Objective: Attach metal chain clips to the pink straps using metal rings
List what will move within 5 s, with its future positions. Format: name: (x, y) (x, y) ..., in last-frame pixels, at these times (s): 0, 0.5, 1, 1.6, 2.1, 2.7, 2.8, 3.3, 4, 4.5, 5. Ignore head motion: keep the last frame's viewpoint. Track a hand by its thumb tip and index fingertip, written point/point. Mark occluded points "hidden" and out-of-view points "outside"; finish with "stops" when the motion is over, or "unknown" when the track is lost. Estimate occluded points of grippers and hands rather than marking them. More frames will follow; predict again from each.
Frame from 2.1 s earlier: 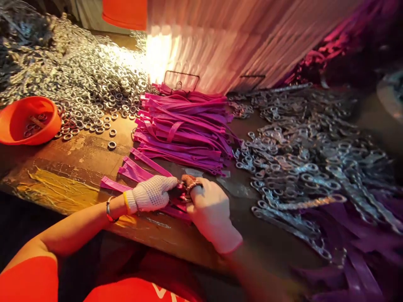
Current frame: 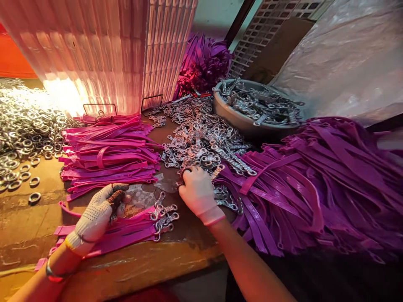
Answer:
pink strap: hidden hidden hidden hidden hidden hidden hidden (124, 159) (118, 207) (111, 208) (101, 256)
handful of metal rings: (117, 210) (111, 208) (115, 212) (112, 231) (109, 240) hidden hidden hidden hidden hidden (78, 255)
metal chain clip: hidden (170, 142) (164, 186) (128, 206) (129, 216) (132, 213) (134, 210) (153, 196) (128, 215) (161, 193) (148, 287)
left hand: (126, 191)/(128, 188) (124, 195)/(124, 187) (114, 188)/(129, 195) (122, 198)/(133, 201) (129, 210)/(127, 221) (132, 214)/(128, 223) (130, 208)/(123, 222) (118, 169)/(125, 165) (105, 216)/(117, 202) (97, 219)/(109, 217) (99, 205)/(105, 214)
right hand: (184, 180)/(182, 177) (166, 153)/(165, 150) (174, 188)/(162, 181) (131, 214)/(119, 200) (143, 213)/(130, 209) (143, 220)/(135, 220) (139, 221)/(137, 225) (148, 202)/(145, 207) (137, 222)/(125, 219) (138, 235)/(131, 236) (128, 249)/(110, 249)

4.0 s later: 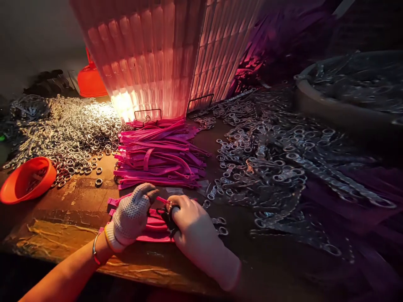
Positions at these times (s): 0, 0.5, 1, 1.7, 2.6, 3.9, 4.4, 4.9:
pink strap: (161, 200) (156, 199) (147, 237) (178, 256) (157, 219) (121, 227) stops
handful of metal rings: hidden hidden (128, 230) hidden hidden (159, 241) (162, 239) (157, 242)
metal chain clip: (169, 211) (207, 197) (188, 286) hidden hidden hidden hidden hidden
left hand: (149, 206)/(159, 197) (143, 206)/(151, 208) (145, 195)/(150, 204) (163, 234)/(169, 241) (130, 214)/(131, 208) (179, 223)/(181, 235) (181, 215)/(179, 218) (181, 232)/(185, 223)
right hand: (178, 221)/(166, 214) (179, 232)/(171, 231) (168, 242)/(152, 235) (189, 236)/(183, 237) (203, 240)/(206, 238) (183, 234)/(166, 230) (179, 223)/(177, 214) (198, 198)/(195, 205)

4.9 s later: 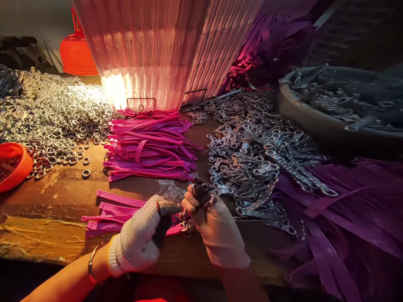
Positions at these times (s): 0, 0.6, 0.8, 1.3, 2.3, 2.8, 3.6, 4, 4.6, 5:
pink strap: hidden hidden hidden hidden hidden (135, 174) (133, 190) (133, 197) (137, 197) (141, 203)
left hand: (177, 222)/(180, 213) (168, 205)/(162, 222) (173, 211)/(167, 227) (171, 230)/(167, 233) (128, 177)/(140, 173) (164, 169)/(164, 171) (168, 205)/(160, 217) (177, 214)/(170, 226) (173, 211)/(176, 217) (169, 222)/(167, 233)
right hand: (194, 189)/(191, 196) (180, 213)/(172, 196) (187, 223)/(168, 204) (189, 236)/(188, 243) (181, 214)/(173, 211) (181, 209)/(173, 205) (189, 231)/(172, 212) (186, 222)/(181, 230) (193, 225)/(175, 205) (189, 226)/(184, 226)

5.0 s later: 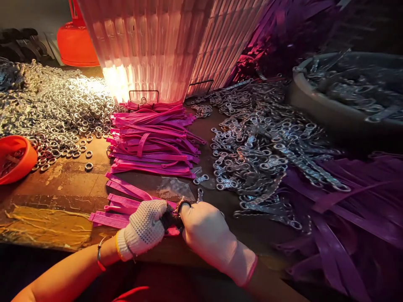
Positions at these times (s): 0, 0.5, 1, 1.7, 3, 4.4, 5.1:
pink strap: (142, 195) (154, 200) (168, 207) hidden hidden hidden hidden
pink strap: hidden hidden hidden hidden (153, 170) (139, 191) (146, 192)
handful of metal rings: hidden hidden (149, 213) hidden hidden hidden (158, 207)
metal chain clip: (201, 180) (201, 180) (202, 175) (173, 206) (195, 207) (174, 211) (201, 224)
left hand: (170, 213)/(168, 224) (143, 191)/(147, 189) (163, 197)/(167, 195) (173, 215)/(168, 215) (182, 192)/(178, 197) (165, 214)/(168, 221) (167, 181)/(174, 188)
right hand: (190, 217)/(185, 217) (204, 209)/(198, 205) (214, 185)/(206, 182) (184, 218)/(172, 216) (201, 216)/(184, 197) (189, 215)/(184, 214) (237, 192)/(232, 193)

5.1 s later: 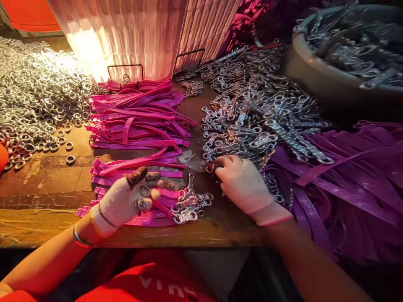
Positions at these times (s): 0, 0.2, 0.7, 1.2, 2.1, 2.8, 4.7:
pink strap: hidden hidden hidden hidden hidden (173, 169) (150, 201)
handful of metal rings: (144, 200) (138, 212) (143, 224) (142, 228) hidden hidden hidden
metal chain clip: (212, 166) (209, 165) (187, 186) (178, 192) (170, 216) (206, 185) (177, 187)
left hand: (152, 172)/(160, 178) (159, 190)/(162, 189) (157, 182)/(175, 202) (171, 202)/(170, 209) (166, 216)/(161, 225) (169, 181)/(174, 178) unknown
right hand: (224, 175)/(219, 176) (221, 173)/(216, 173) (173, 204)/(160, 188) (176, 204)/(162, 185) (181, 225)/(179, 227) (206, 199)/(195, 185) (190, 196)/(184, 194)

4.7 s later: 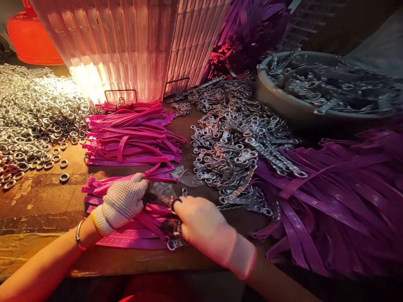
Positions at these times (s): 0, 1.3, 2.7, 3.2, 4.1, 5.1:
pink strap: (146, 220) (144, 232) hidden hidden hidden hidden
right hand: (185, 214)/(179, 211) (158, 210)/(156, 195) (195, 220)/(177, 200) (174, 227)/(158, 212) (182, 226)/(174, 222) (174, 216)/(166, 214)

